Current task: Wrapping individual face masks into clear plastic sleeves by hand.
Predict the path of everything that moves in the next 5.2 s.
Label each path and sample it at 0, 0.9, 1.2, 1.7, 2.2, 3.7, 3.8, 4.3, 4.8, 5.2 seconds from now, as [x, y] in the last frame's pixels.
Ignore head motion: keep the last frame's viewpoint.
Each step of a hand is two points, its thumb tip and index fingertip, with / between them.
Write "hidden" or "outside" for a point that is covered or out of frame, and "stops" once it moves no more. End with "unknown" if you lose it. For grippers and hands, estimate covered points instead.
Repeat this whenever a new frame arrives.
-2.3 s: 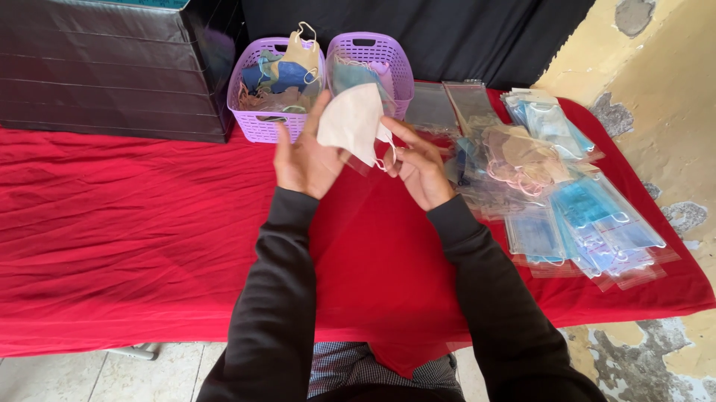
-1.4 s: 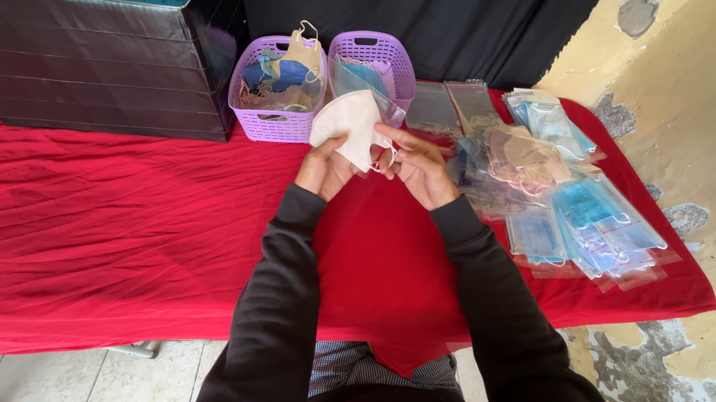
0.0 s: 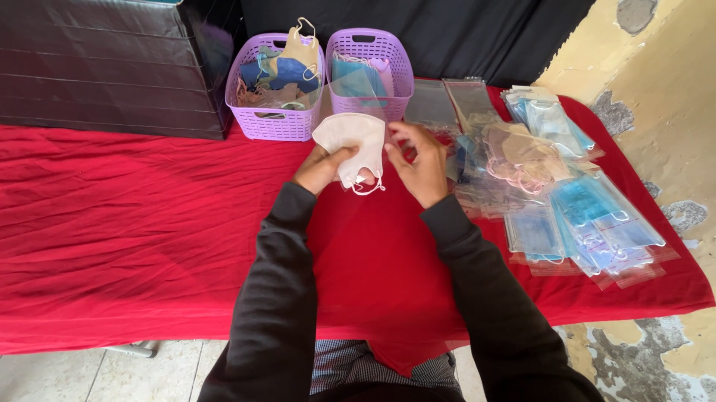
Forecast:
whitish-pink folded face mask: [352, 142] [379, 132] [370, 147] [359, 148] [377, 157] [354, 169] [371, 166] [381, 144] [354, 141] [333, 146]
clear plastic sleeve: [355, 115] [370, 150] [369, 166] [363, 166] [377, 160] [352, 170] [369, 166] [382, 133] [370, 139] [354, 152]
left hand: [361, 145]/[361, 141] [345, 126]/[317, 114] [364, 139]/[354, 107] [347, 126]/[345, 126] [350, 127]/[345, 121] [355, 142]/[350, 136] [349, 139]/[347, 130] [354, 140]/[355, 106] [343, 125]/[334, 109] [320, 116]/[320, 123]
right hand: [388, 145]/[390, 125] [393, 146]/[388, 150] [388, 169]/[380, 170] [382, 149]/[386, 139] [399, 130]/[398, 125] [384, 146]/[389, 147] [388, 135]/[390, 136] [408, 74]/[416, 87] [398, 127]/[395, 125] [403, 162]/[378, 149]

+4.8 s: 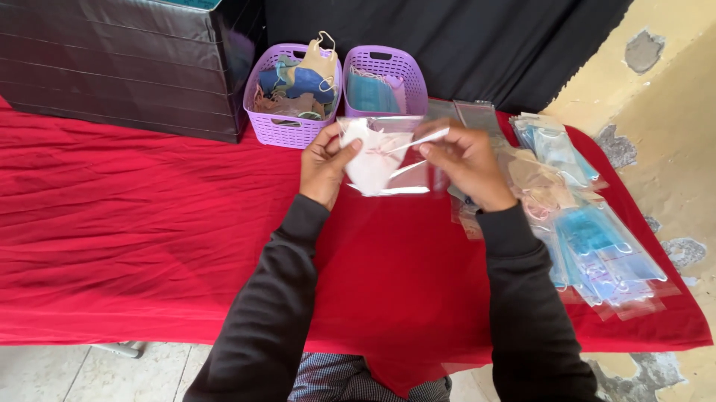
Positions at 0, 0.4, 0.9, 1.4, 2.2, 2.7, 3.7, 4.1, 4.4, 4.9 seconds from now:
whitish-pink folded face mask: [370, 157] [347, 160] [344, 159] [353, 161] [362, 163] [515, 120] [534, 183] stops
clear plastic sleeve: [386, 156] [367, 167] [362, 165] [366, 167] [374, 165] [518, 122] [536, 186] stops
clear plastic sleeve: hidden hidden hidden hidden hidden hidden [448, 138] [448, 138] [446, 141] [440, 159]
left hand: [360, 141]/[352, 125] [337, 130]/[336, 137] [310, 131]/[331, 149] [338, 137]/[345, 143] [344, 137]/[348, 139] [359, 152]/[359, 148] [347, 176]/[347, 174] [349, 182]/[347, 178] [349, 182]/[348, 177] [353, 182]/[351, 173]
right hand: [417, 149]/[414, 146] [419, 183]/[395, 167] [379, 204]/[358, 185] [389, 209]/[366, 193] [385, 178]/[385, 163] [551, 125]/[555, 126] [397, 194]/[387, 191] [421, 174]/[421, 163] [413, 182]/[417, 163] [408, 190]/[407, 168]

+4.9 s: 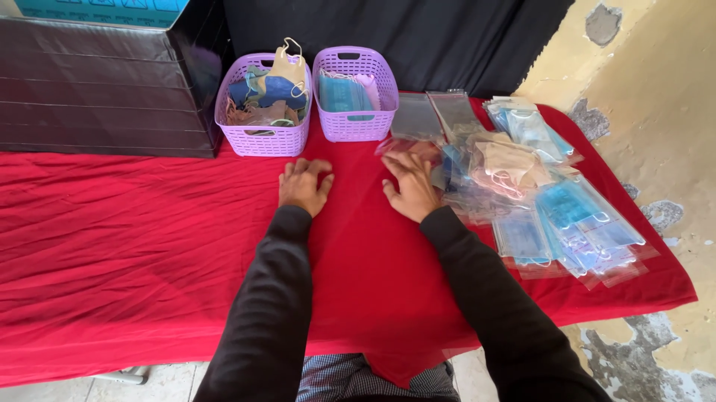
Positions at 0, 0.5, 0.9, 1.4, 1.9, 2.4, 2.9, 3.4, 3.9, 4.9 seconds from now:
clear plastic sleeve: [409, 147] [354, 170] [349, 178] [349, 171] stops
pale pink folded face mask: hidden hidden hidden hidden [258, 108] [261, 96] [344, 124] [367, 180] [366, 186] [372, 189]
left hand: [331, 180]/[328, 171] [350, 169]/[348, 169] [320, 172]/[313, 142] [356, 193]/[357, 174] [340, 205]/[340, 180] [339, 202]/[340, 182] [350, 193]/[321, 161] [360, 181]/[358, 168] [354, 176]/[353, 173] [360, 177]/[357, 181]
right hand: [385, 182]/[382, 160] [433, 151]/[393, 133] [381, 188]/[385, 157] [306, 141]/[302, 105] [254, 118]/[270, 122] [262, 119]/[272, 111] [368, 118]/[374, 104] [371, 160]/[371, 158] [364, 161]/[366, 172] [365, 174]/[368, 179]

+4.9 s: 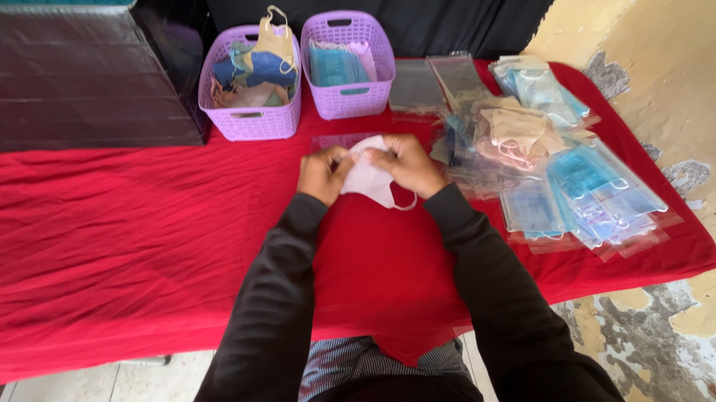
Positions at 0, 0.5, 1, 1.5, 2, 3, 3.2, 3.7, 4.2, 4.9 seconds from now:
clear plastic sleeve: [347, 148] [344, 156] [341, 138] [351, 133] [356, 147] [347, 138] [347, 139] [350, 145] [336, 145] [326, 146]
pale pink folded face mask: [369, 171] [389, 144] [398, 167] stops
left hand: [358, 157]/[355, 161] [336, 168]/[333, 160] [320, 146]/[318, 142] [330, 145]/[313, 119] [342, 155]/[321, 117] [332, 147]/[301, 115] [335, 148]/[303, 116] [337, 146]/[306, 114] [329, 139]/[298, 115] [307, 137]/[290, 120]
right hand: [362, 154]/[366, 159] [411, 122]/[406, 134] [368, 143]/[375, 125] [367, 145]/[369, 140] [376, 137]/[378, 133] [387, 131]/[385, 126] [380, 131]/[380, 127] [381, 135]/[380, 135] [381, 148]/[365, 144] [374, 174]/[327, 145]

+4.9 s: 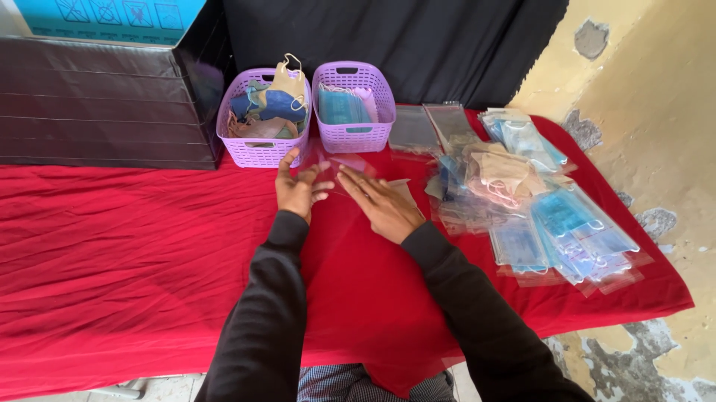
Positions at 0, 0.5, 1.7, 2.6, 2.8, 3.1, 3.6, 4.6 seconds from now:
clear plastic sleeve: [336, 173] [340, 173] [336, 180] [332, 180] [334, 181] [328, 175] [353, 162] [342, 171]
left hand: [314, 167]/[298, 152] [331, 177]/[310, 153] [313, 159]/[307, 140] [312, 161]/[313, 144] [310, 161]/[313, 144] [301, 158]/[311, 148] [293, 151]/[304, 143] [336, 166]/[331, 138]
right hand: [374, 203]/[334, 174] [352, 197]/[343, 177] [343, 206]/[321, 184] [358, 202]/[331, 188] [363, 213]/[329, 188] [337, 204]/[322, 175] [357, 188]/[345, 154] [332, 223]/[327, 170]

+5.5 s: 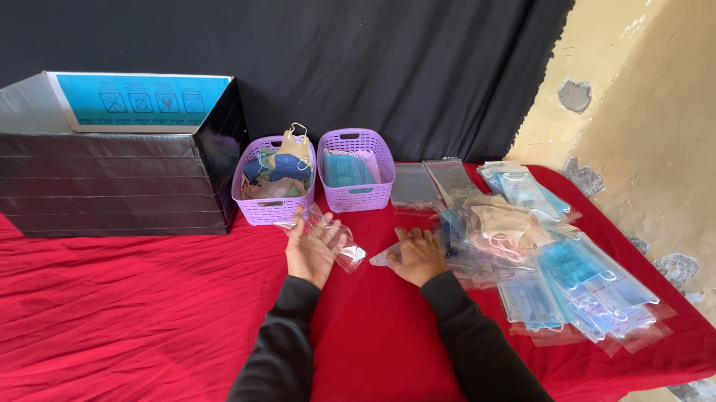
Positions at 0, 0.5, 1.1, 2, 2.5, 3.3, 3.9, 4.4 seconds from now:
clear plastic sleeve: [328, 236] [322, 237] [316, 236] [328, 227] [329, 221] [347, 222] [349, 225] [348, 233]
pale pink folded face mask: [387, 256] [393, 257] [386, 268] [365, 265] [365, 265] [364, 265] [367, 255] [362, 268]
left hand: [298, 221]/[304, 212] [297, 222]/[299, 209] [296, 220]/[300, 207] [317, 234]/[323, 198] [325, 235]/[345, 204] [346, 231]/[352, 218] [359, 238]/[354, 234] [364, 249]/[366, 243]
right hand: [389, 255]/[397, 231] [398, 247]/[395, 242] [394, 261]/[386, 252] [362, 248]/[362, 249] [356, 245]/[366, 254] [360, 248]/[369, 249] [371, 240]/[376, 233] [364, 247]/[390, 256]

